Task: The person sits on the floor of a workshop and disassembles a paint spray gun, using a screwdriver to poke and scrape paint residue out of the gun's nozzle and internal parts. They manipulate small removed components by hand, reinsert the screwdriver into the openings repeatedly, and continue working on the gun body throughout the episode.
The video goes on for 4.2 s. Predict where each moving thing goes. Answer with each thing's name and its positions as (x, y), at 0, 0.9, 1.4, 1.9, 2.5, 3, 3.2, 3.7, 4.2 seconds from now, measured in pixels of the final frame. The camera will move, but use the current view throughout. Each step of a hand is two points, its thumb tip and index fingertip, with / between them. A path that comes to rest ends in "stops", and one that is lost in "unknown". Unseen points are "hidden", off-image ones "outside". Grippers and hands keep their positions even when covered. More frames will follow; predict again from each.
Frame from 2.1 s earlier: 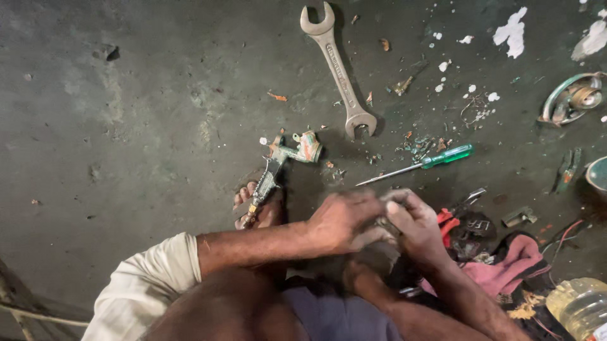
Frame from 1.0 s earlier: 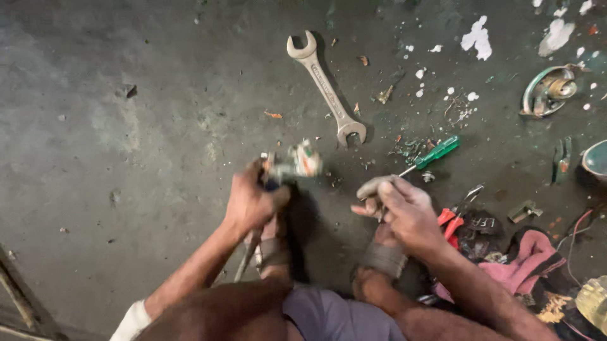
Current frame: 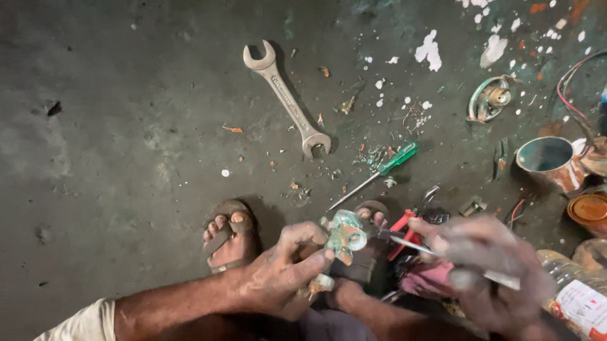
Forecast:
paint-stained green spray gun with air hose: (341, 239) (341, 248) (338, 246) (342, 254) (337, 241) (209, 177) (248, 196) (272, 209) (313, 234)
thin pointed metal rod: (446, 256) (429, 276) (418, 291) hidden hidden (425, 212) (434, 229) (427, 219) (421, 210)
left hand: (320, 275)/(327, 256) (311, 281)/(330, 261) (312, 283)/(327, 262) (308, 287)/(331, 267) (308, 278)/(331, 260) (151, 246)/(205, 202) (183, 278)/(210, 226) (240, 301)/(230, 277) (270, 266)/(312, 236)
right hand: (464, 274)/(445, 253) (378, 290)/(408, 275) (361, 298)/(418, 284) (396, 275)/(400, 259) (379, 275)/(390, 258) (419, 195)/(413, 192) (421, 202)/(423, 201) (401, 197)/(379, 218) (429, 220)/(410, 207)

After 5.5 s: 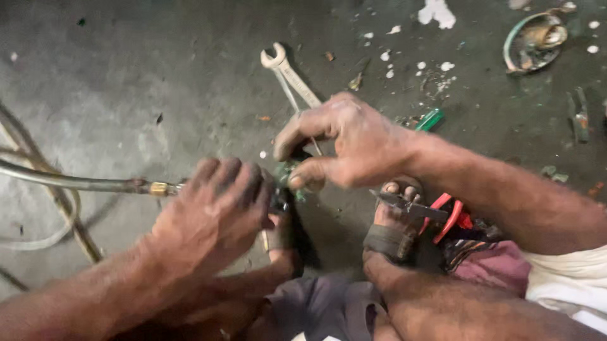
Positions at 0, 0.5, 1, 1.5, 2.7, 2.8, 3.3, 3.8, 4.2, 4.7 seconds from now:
paint-stained green spray gun with air hose: (283, 185) (266, 186) (293, 175) (355, 121) (371, 154) (369, 160) (346, 185) (351, 186) (345, 181) (347, 183)
thin pointed metal rod: (298, 112) (288, 170) (410, 82) (456, 173) (424, 166) (423, 166) (418, 162) (404, 186) (391, 205) (392, 213)
left hand: (262, 225)/(257, 191) (236, 190)/(230, 168) (264, 207)/(250, 173) (322, 180)/(336, 133) (345, 192)/(350, 178) (345, 197)/(348, 183) (318, 222)/(332, 200) (324, 225)/(333, 203) (318, 224)/(327, 203) (321, 226)/(326, 208)
right hand: (315, 185)/(304, 167) (266, 201)/(235, 196) (406, 136)/(389, 97) (478, 180)/(490, 171) (413, 188)/(416, 158) (409, 188)/(410, 159) (393, 167)/(397, 160) (392, 219)/(404, 208) (379, 197)/(376, 182) (330, 220)/(334, 182)

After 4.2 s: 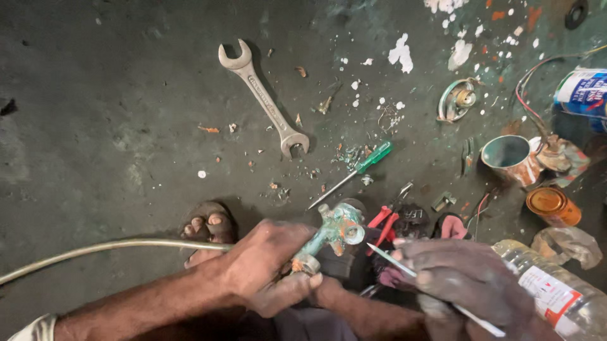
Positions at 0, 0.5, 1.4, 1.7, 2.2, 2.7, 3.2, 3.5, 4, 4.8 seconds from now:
paint-stained green spray gun with air hose: (332, 230) (334, 232) (321, 236) (325, 237) (324, 240) (317, 240) (320, 230) (309, 227) hidden hidden
thin pointed metal rod: (434, 289) (424, 290) (408, 291) (393, 285) (393, 288) (392, 292) (419, 302) (439, 309) (463, 219) (422, 237)
left hand: (306, 282)/(312, 255) (308, 285)/(310, 260) (300, 286)/(306, 262) (304, 289)/(314, 262) (306, 287)/(296, 265) (297, 290)/(305, 265) (305, 283)/(298, 254) (295, 278)/(288, 257) outside/(282, 318) (312, 329)/(330, 297)
right hand: (411, 274)/(414, 262) (337, 287)/(363, 256) (392, 298)/(415, 286) (351, 299)/(389, 279) (370, 302)/(360, 275) (359, 300)/(397, 298) (348, 300)/(354, 268) (392, 312)/(412, 295) (474, 232)/(459, 213) (433, 243)/(420, 228)

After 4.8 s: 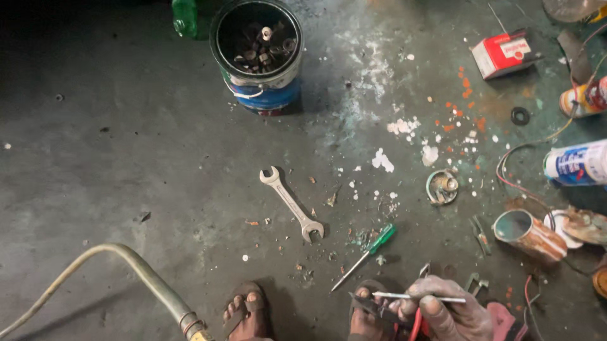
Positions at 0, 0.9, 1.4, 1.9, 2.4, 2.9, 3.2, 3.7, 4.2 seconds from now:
paint-stained green spray gun with air hose: hidden (314, 258) (315, 258) (317, 267) (318, 272) (350, 312) (339, 297) (333, 304) (332, 292)
thin pointed metal rod: (419, 297) (386, 304) (363, 284) (366, 278) (388, 308) (425, 310) (389, 293) (377, 301) (365, 308)
left hand: outside/(318, 323) (299, 301)/(289, 284) (301, 300)/(287, 286) (303, 309)/(288, 294) (303, 312)/(296, 298) (331, 338)/(324, 328) (321, 322)/(320, 316) (311, 332)/(313, 322) (312, 322)/(309, 313)
right hand: (430, 303)/(416, 289) (385, 309)/(392, 297) (358, 296)/(363, 279) (350, 290)/(350, 270) (380, 321)/(386, 306) (423, 313)/(408, 310) (390, 306)/(384, 291) (369, 329)/(359, 303) (369, 330)/(373, 307)

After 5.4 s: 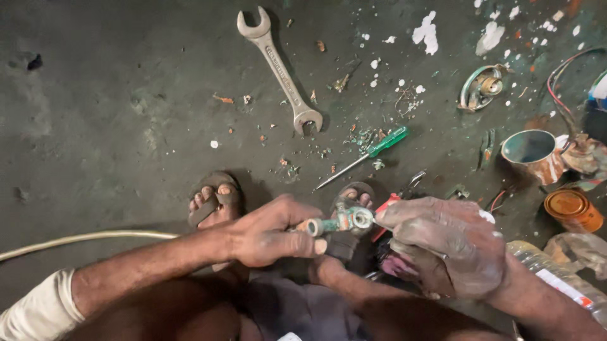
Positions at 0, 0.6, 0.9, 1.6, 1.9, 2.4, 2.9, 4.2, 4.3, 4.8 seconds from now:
paint-stained green spray gun with air hose: (343, 222) (338, 228) (339, 229) (339, 227) (338, 221) (340, 246) (339, 239) (331, 233) (332, 231) (332, 226)
thin pointed metal rod: (413, 239) (439, 226) (430, 284) (384, 269) (372, 263) (394, 243) (384, 272) (418, 297) (405, 295) (420, 255)
left hand: (320, 250)/(309, 248) (314, 261)/(303, 251) (313, 266)/(305, 252) (307, 265)/(301, 249) (313, 258)/(301, 246) (309, 275)/(304, 261) (312, 272)/(301, 258) (301, 269)/(293, 254) (303, 266)/(295, 253) (305, 260)/(296, 246)
right hand: (389, 261)/(404, 243) (439, 196)/(422, 193) (420, 279)/(438, 275) (356, 278)/(385, 272) (334, 277)/(381, 273) (381, 250)/(388, 239) (375, 291)/(398, 284) (413, 295)/(439, 298) (388, 295)/(412, 294) (342, 277)/(362, 258)

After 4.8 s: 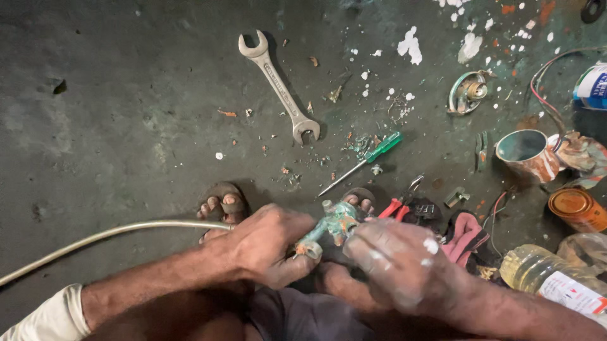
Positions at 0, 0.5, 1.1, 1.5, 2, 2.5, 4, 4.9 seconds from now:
paint-stained green spray gun with air hose: (333, 224) (290, 178) (264, 175) (272, 173) (272, 195) (278, 188) (271, 184) (254, 191)
thin pointed metal rod: (414, 234) (425, 201) (364, 202) (337, 187) (325, 189) (322, 210) (339, 190) (306, 218)
left hand: (308, 257)/(299, 245) (270, 204)/(276, 169) (242, 133)/(281, 170) (247, 140)/(281, 171) (244, 155)/(283, 184) (259, 152)/(293, 181) (252, 189)/(270, 190) (235, 200)/(249, 195)
right hand: (345, 271)/(362, 248) (433, 197)/(422, 184) (353, 212)/(379, 196) (314, 223)/(353, 178) (343, 179)/(337, 181) (289, 234)/(332, 197) (322, 199)/(331, 178) (296, 220)/(313, 202)

